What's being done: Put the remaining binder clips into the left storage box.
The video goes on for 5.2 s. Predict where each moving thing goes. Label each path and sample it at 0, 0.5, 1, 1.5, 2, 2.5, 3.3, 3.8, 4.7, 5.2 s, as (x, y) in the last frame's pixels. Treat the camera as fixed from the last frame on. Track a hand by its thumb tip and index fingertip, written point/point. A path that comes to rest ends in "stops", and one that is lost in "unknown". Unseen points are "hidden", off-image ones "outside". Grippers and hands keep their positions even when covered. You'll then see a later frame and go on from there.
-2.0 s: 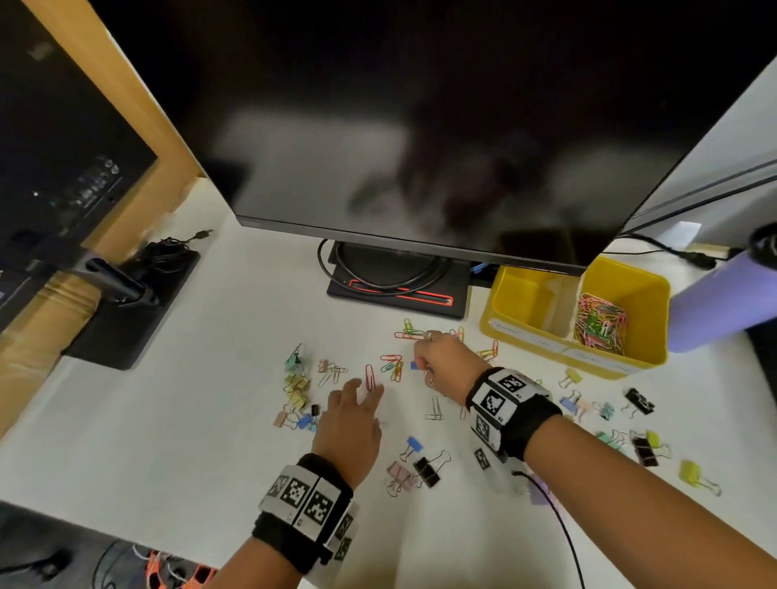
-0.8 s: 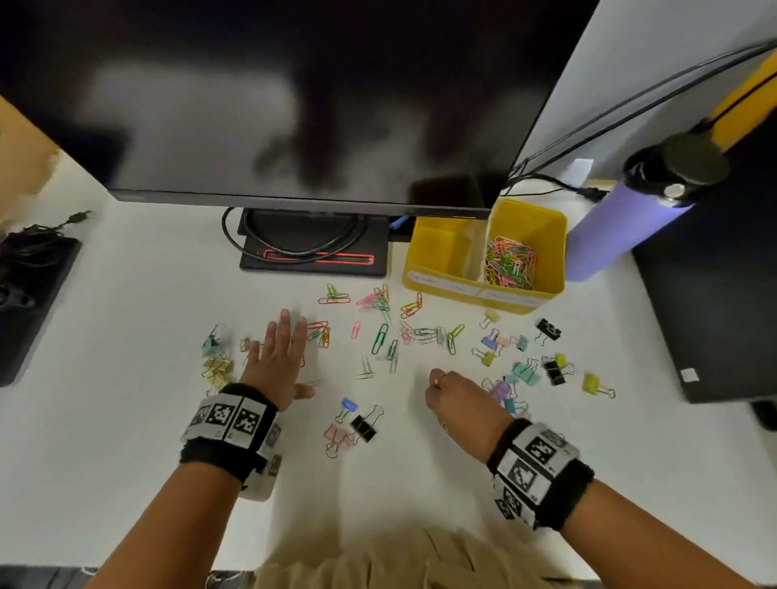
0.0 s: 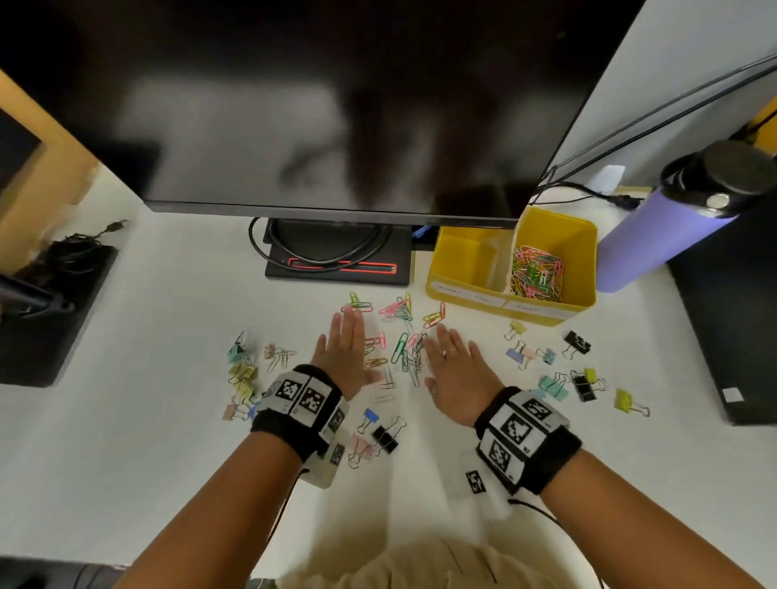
large black binder clip: (385, 438) (385, 438) (385, 438) (385, 438) (385, 438) (385, 438) (385, 438) (385, 438) (385, 438) (388, 422)
bunch of colorful paper clips: (398, 340) (415, 344) (390, 359) (392, 362) (400, 365) (419, 362) (425, 363) (557, 274) (547, 280) (547, 280)
left hand: (382, 376)/(355, 314) (402, 387)/(392, 335) (313, 390)/(322, 353) (320, 388)/(277, 358) (348, 386)/(327, 346) (419, 394)/(399, 339) (395, 357)/(399, 342) (570, 255)/(554, 239) (407, 372)/(402, 328) (398, 423)/(372, 371)
right hand: (431, 373)/(431, 332) (477, 371)/(473, 338) (420, 342)/(384, 306) (431, 364)/(398, 333) (435, 346)/(421, 304) (434, 386)/(431, 325) (485, 365)/(473, 356) (571, 286)/(566, 259) (467, 369)/(456, 349) (415, 387)/(386, 349)

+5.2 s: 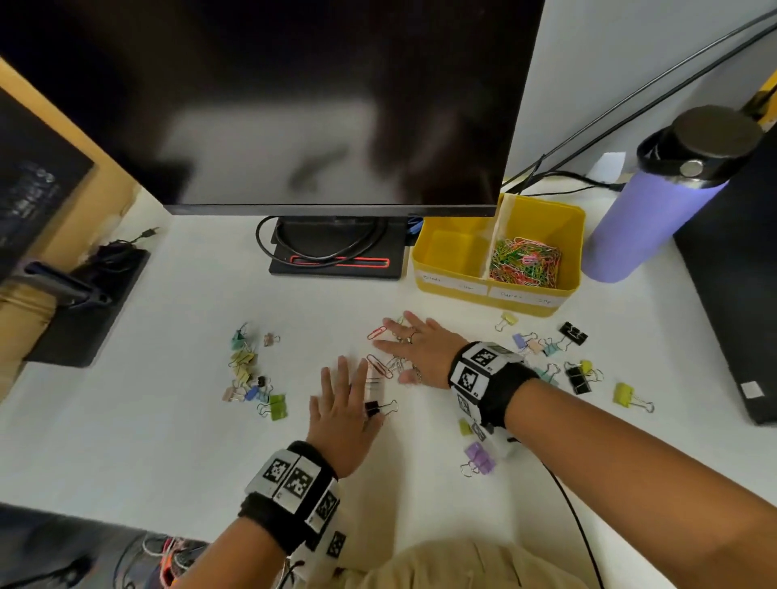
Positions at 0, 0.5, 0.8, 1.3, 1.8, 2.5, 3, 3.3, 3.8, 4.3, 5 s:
large black binder clip: (373, 408) (329, 413) (302, 416) stops
left hand: (381, 409)/(357, 358) (330, 383)/(324, 345) (374, 417)/(339, 378) (366, 380)/(376, 326) (399, 382)/(403, 358) (475, 282)/(475, 283) (508, 245)/(501, 224) (401, 399)/(401, 348) (389, 381)/(384, 377) (383, 383)/(377, 370) (356, 383)/(358, 386)
right hand: (401, 375)/(375, 338) (403, 357)/(370, 330) (435, 370)/(402, 340) (418, 373)/(410, 339) (460, 358)/(444, 337) (536, 264)/(539, 272) (547, 283)/(532, 264) (453, 358)/(453, 346) (448, 368)/(441, 361) (440, 368)/(428, 350) (388, 365)/(406, 368)

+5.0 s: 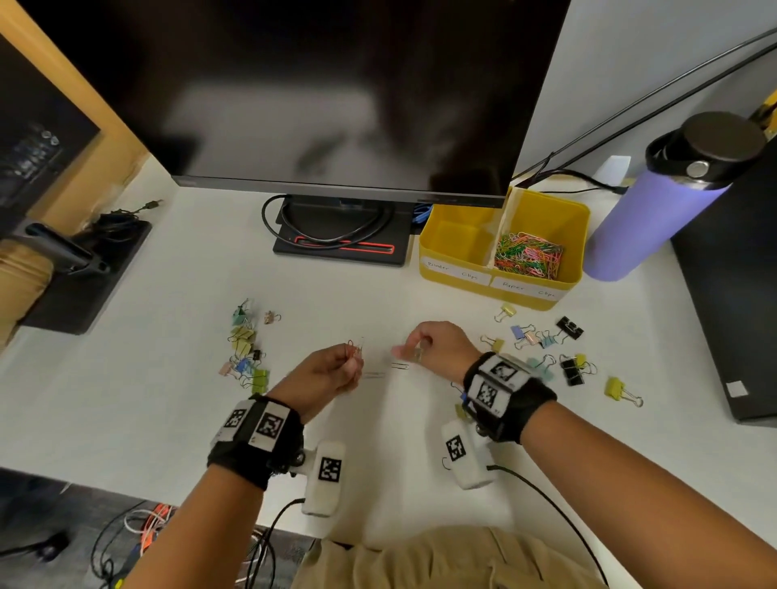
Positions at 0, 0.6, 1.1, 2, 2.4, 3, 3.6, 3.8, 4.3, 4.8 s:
left hand: (356, 362)/(359, 365) (379, 376)/(371, 363) (345, 379)/(347, 363) (392, 352)/(389, 354) (538, 217)/(521, 208) (524, 412)/(545, 342) (478, 366)/(475, 345) (464, 362)/(473, 348) (429, 304)/(439, 302) (472, 226)/(463, 217)
right hand: (389, 347)/(406, 351) (400, 355)/(396, 353) (389, 320)/(386, 309) (470, 310)/(458, 309) (555, 260)/(546, 242) (549, 389)/(584, 345) (548, 421)/(552, 385) (551, 386)/(539, 357) (484, 250)/(479, 252) (544, 302)/(541, 307)

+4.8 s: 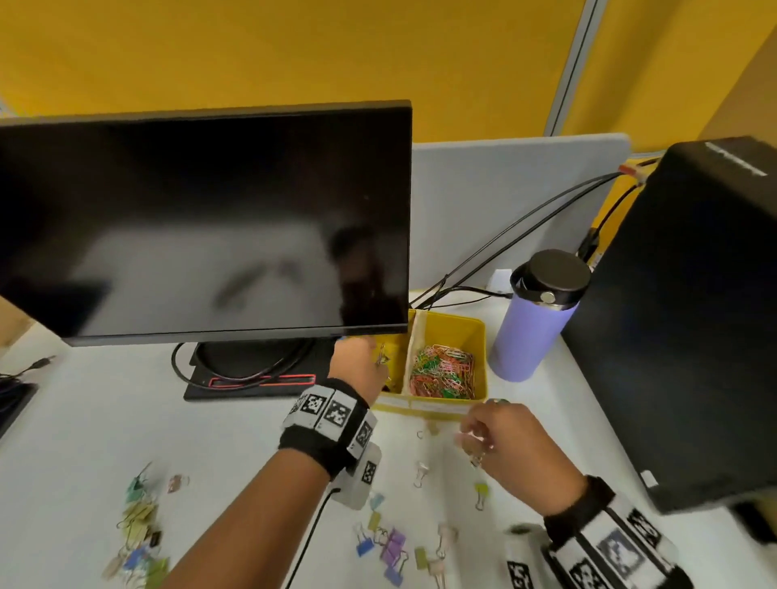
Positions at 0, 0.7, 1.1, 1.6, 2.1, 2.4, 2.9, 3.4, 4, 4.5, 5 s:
black binder clip: hidden (482, 487) (492, 516) (499, 509) (506, 501) hidden hidden hidden hidden hidden hidden
left hand: (382, 355)/(375, 345) (463, 575)/(449, 484) (434, 579)/(453, 527) outside/(420, 563) (380, 481)/(391, 481) (368, 348)/(366, 348) (378, 520)/(361, 469) outside/(414, 540) (356, 510)/(373, 517) (365, 338)/(377, 351) outside/(361, 541)
right hand: (455, 430)/(455, 433) (486, 578)/(460, 491) (501, 549)/(468, 518) (499, 540)/(483, 541) (490, 524)/(498, 519) (416, 403)/(423, 396) (414, 473)/(398, 456) outside/(470, 562) (468, 549)/(461, 541) (378, 368)/(376, 336) (369, 520)/(355, 516)

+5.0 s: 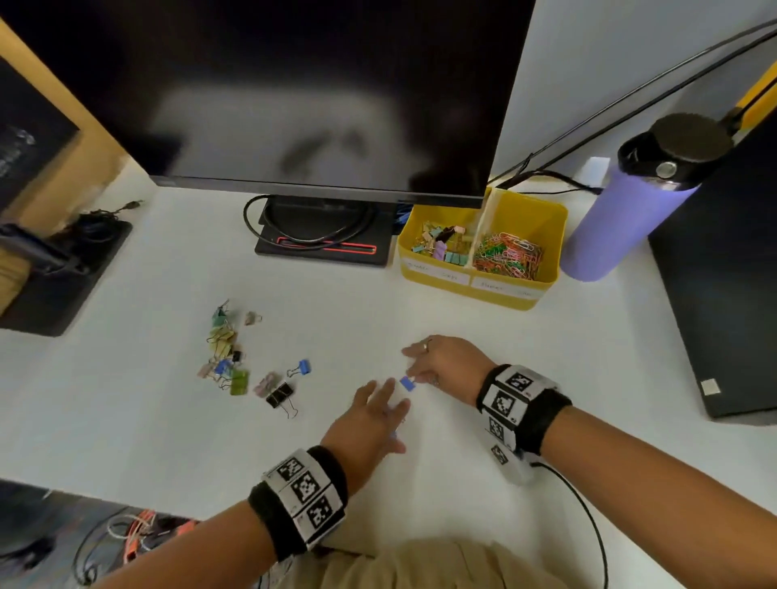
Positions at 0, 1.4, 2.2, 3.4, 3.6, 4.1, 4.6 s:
green binder clip: (239, 381) (239, 381) (336, 350) (347, 349) (336, 346) (310, 339) hidden
bunch of pastel binder clips: (222, 344) (225, 352) (321, 342) (444, 244) stops
left hand: (402, 436)/(407, 388) (189, 387)/(243, 312) (313, 368)/(327, 336) (273, 315)/(285, 307) (259, 370)/(223, 337) (246, 369)/(267, 341) (242, 378)/(269, 363)
right hand: (417, 372)/(403, 368) (285, 413)/(257, 374) (380, 348)/(384, 348) (367, 348)/(352, 321) (348, 361)/(327, 339) (313, 340)/(303, 328) (324, 336)/(309, 331)

